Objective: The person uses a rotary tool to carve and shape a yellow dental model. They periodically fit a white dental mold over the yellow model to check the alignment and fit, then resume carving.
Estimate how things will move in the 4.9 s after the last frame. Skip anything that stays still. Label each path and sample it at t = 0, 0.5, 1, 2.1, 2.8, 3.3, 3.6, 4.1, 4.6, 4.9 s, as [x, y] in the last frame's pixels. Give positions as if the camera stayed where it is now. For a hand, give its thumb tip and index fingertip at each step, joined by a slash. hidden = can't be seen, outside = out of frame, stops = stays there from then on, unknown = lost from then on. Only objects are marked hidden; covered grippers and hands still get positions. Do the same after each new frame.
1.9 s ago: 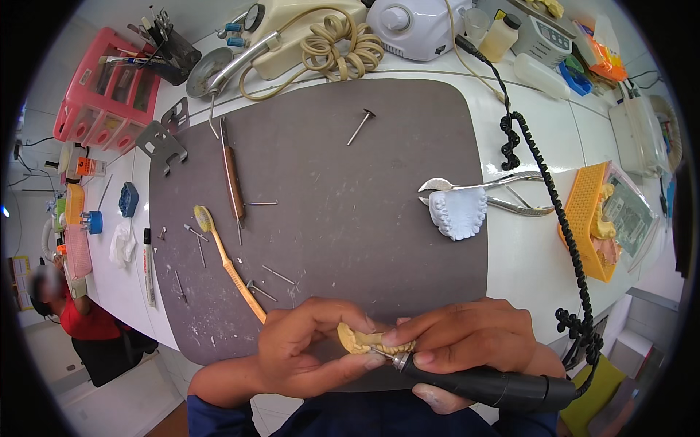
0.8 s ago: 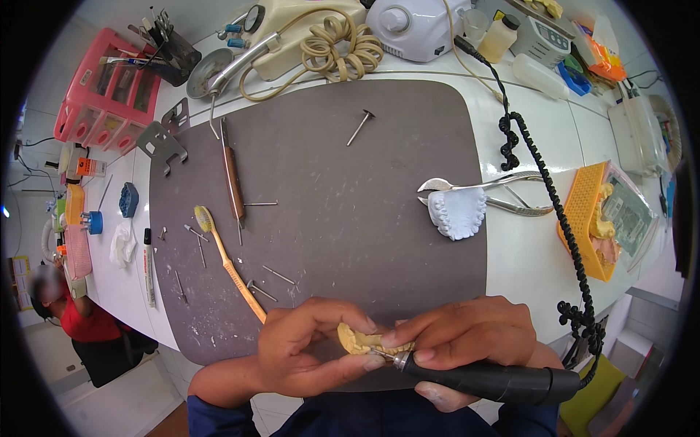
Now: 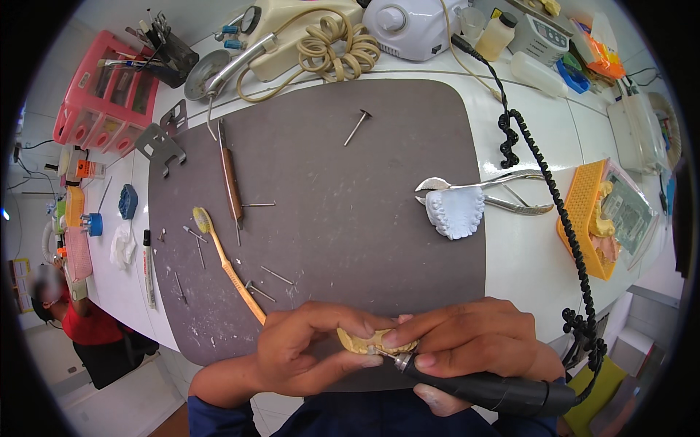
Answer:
yellow dental model: [369, 342] [367, 342] [367, 343] [367, 344] [367, 338] [383, 381] [296, 281] [333, 244] [369, 286] [384, 310]
white dental mold: [455, 212] [455, 212] [455, 212] [455, 212] [455, 212] [455, 212] [455, 212] [444, 222] [490, 217] [431, 325]
black rotary tool handpiece: [487, 389] [485, 389] [484, 388] [485, 389] [480, 392] [536, 363] [440, 261] [388, 262] stops
left hand: [370, 359]/[360, 327] [370, 360]/[362, 326] [370, 360]/[360, 328] [369, 362]/[360, 328] [370, 353]/[361, 329] [358, 381]/[374, 361] [299, 300]/[267, 201] [329, 263]/[327, 178] [358, 294]/[379, 227] [378, 323]/[385, 262]
right hand: [407, 381]/[426, 365] [406, 382]/[424, 363] [408, 382]/[423, 365] [409, 384]/[419, 368] [404, 381]/[419, 365] [457, 380]/[466, 360] [406, 299]/[430, 292] [443, 253]/[462, 227] [525, 191]/[491, 177] [418, 333]/[419, 249]

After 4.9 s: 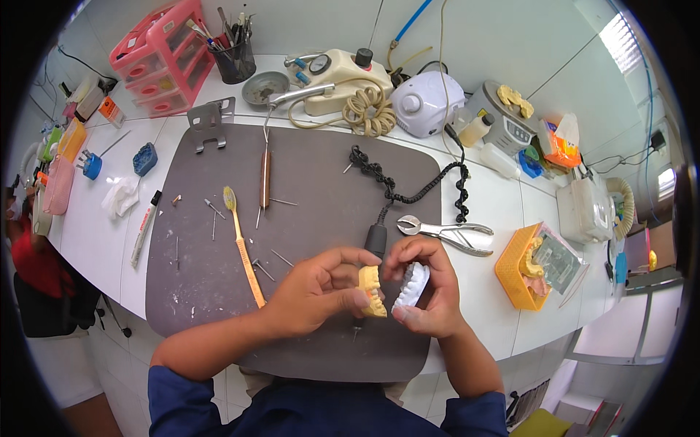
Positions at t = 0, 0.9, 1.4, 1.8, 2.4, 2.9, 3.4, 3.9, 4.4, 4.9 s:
yellow dental model: [371, 292] [372, 298] [366, 286] [364, 283] [363, 280] [344, 311] [362, 303] [343, 313] [350, 336] [342, 336]
white dental mold: [412, 288] [389, 296] [382, 281] [380, 280] [380, 278] [367, 295] [393, 292] [396, 299] [398, 304] [403, 305]
left hand: [369, 297]/[374, 260] [364, 299]/[369, 274] [360, 291]/[362, 264] [360, 293]/[359, 266] [359, 294]/[361, 260] [350, 271]/[367, 272] [365, 317]/[374, 266] [361, 330]/[361, 283] [363, 340]/[361, 297] [359, 337]/[355, 294]
right hand: [394, 311]/[403, 249] [380, 333]/[379, 240] [376, 319]/[388, 238] [375, 320]/[382, 240] [373, 322]/[382, 241] [375, 314]/[371, 270] [380, 312]/[395, 272] [380, 341]/[399, 293] [386, 317]/[394, 289] [386, 330]/[397, 290]

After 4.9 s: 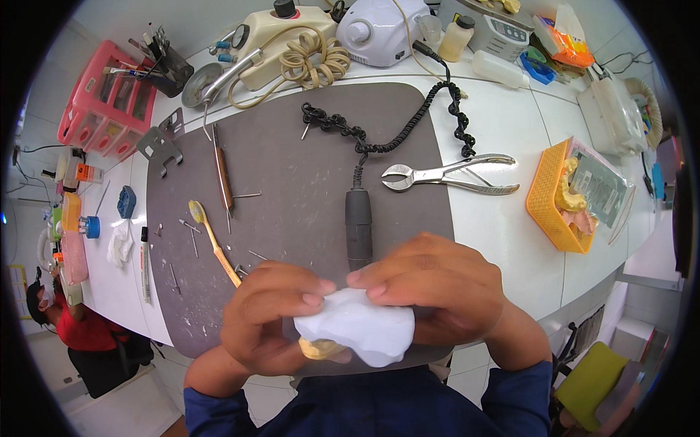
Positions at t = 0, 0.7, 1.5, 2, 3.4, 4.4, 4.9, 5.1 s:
yellow dental model: [319, 349] [317, 357] [334, 367] [317, 336] [332, 361] [382, 347] [330, 353] [330, 365]
left hand: [350, 340]/[317, 301] [352, 346]/[318, 310] [360, 357]/[320, 322] [349, 342]/[325, 292] [358, 358]/[310, 322] [358, 349]/[334, 296] [357, 355]/[313, 318] [357, 355]/[315, 325]
right hand: [376, 332]/[367, 290] [380, 336]/[369, 293] [372, 314]/[360, 289] [374, 364]/[382, 299] [372, 314]/[348, 283] unknown

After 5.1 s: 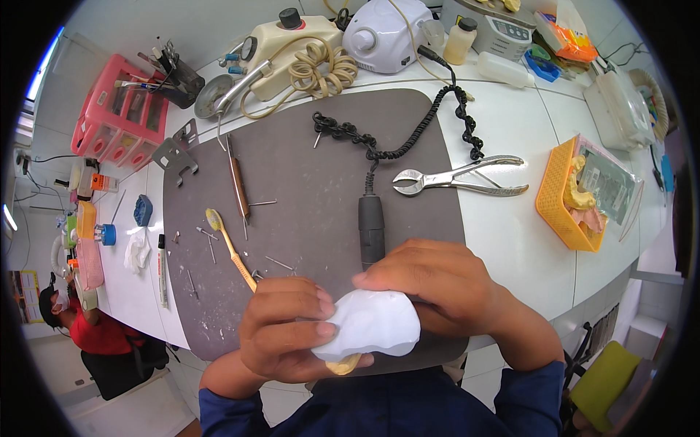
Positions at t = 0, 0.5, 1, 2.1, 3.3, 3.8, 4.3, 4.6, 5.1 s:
yellow dental model: [343, 364] [324, 339] [332, 346] [351, 307] [348, 314] [319, 306] [312, 309] [304, 301] [330, 273]
white dental mold: [369, 324] [364, 331] [363, 321] [372, 282] [421, 244] [415, 259] [410, 252] stops
black rotary tool handpiece: [372, 246] [372, 246] [372, 246] [372, 246] [372, 246] [372, 246] [372, 246] [373, 251] [443, 201]
left hand: [371, 355]/[329, 325] [364, 344]/[333, 303] [368, 352]/[323, 307] [345, 318]/[319, 243] [348, 322]/[339, 269] [303, 313]/[358, 257] [289, 303]/[367, 283] [288, 294]/[360, 269] [320, 271]/[357, 233]
right hand: [385, 318]/[364, 278] [394, 358]/[379, 296] [390, 337]/[371, 279] [384, 317]/[380, 255] [424, 237]/[431, 238] [412, 255]/[433, 238] [380, 280]/[408, 257] [381, 275]/[405, 257] [463, 211]/[435, 197]

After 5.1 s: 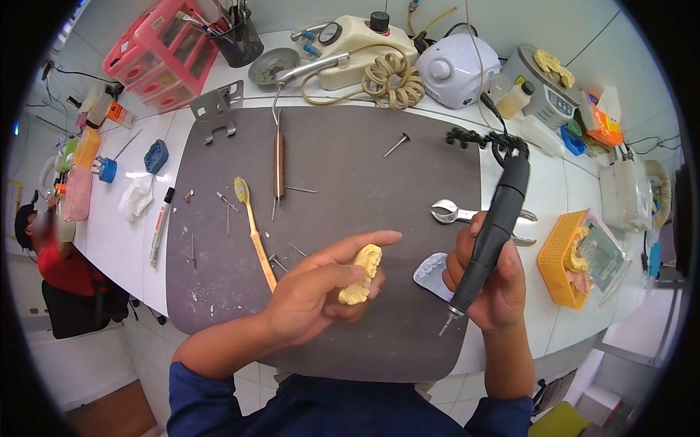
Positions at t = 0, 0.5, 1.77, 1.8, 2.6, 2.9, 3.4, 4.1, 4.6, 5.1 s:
yellow dental model: [362, 275] [361, 280] [379, 298] [378, 298] [379, 297] [378, 297] [380, 303] [389, 307] [387, 299] [387, 283]
black rotary tool handpiece: [491, 237] [495, 325] [453, 359] [453, 359] [447, 360] [446, 360] [449, 347] [474, 328] [478, 312] [486, 315]
left hand: [357, 272]/[393, 245] [352, 295]/[387, 257] [375, 310]/[407, 275] [374, 311]/[407, 276] [379, 313]/[408, 276] [377, 313]/[407, 272] [379, 268]/[410, 281] [394, 308]/[417, 271] [387, 288]/[412, 306] [380, 286]/[406, 263]
right hand: [499, 249]/[473, 230] [463, 364]/[456, 332] [401, 343]/[415, 333] [401, 343]/[415, 332] [403, 348]/[403, 333] [403, 348]/[401, 332] [407, 342]/[405, 341] [410, 327]/[420, 316] [405, 313]/[416, 290] [417, 315]/[424, 286]

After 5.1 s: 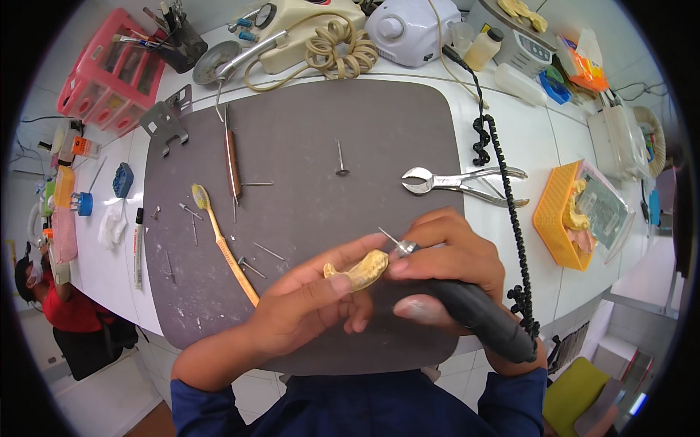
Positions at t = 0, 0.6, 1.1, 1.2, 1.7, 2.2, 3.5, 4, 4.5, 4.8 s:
yellow dental model: [359, 272] [349, 284] stops
black rotary tool handpiece: [470, 306] [448, 359] [435, 360] [433, 359] [428, 357] stops
left hand: [348, 279]/[380, 246] [343, 296]/[355, 247] [348, 292]/[353, 251] [348, 292]/[354, 252] stops
right hand: [396, 306]/[397, 273] [380, 336]/[398, 326] [376, 328]/[390, 322] [376, 326]/[390, 322] [378, 320]/[388, 321] [378, 318]/[393, 324] [374, 326]/[387, 322] [375, 324]/[387, 322] [372, 330]/[385, 324] [375, 324]/[386, 323]

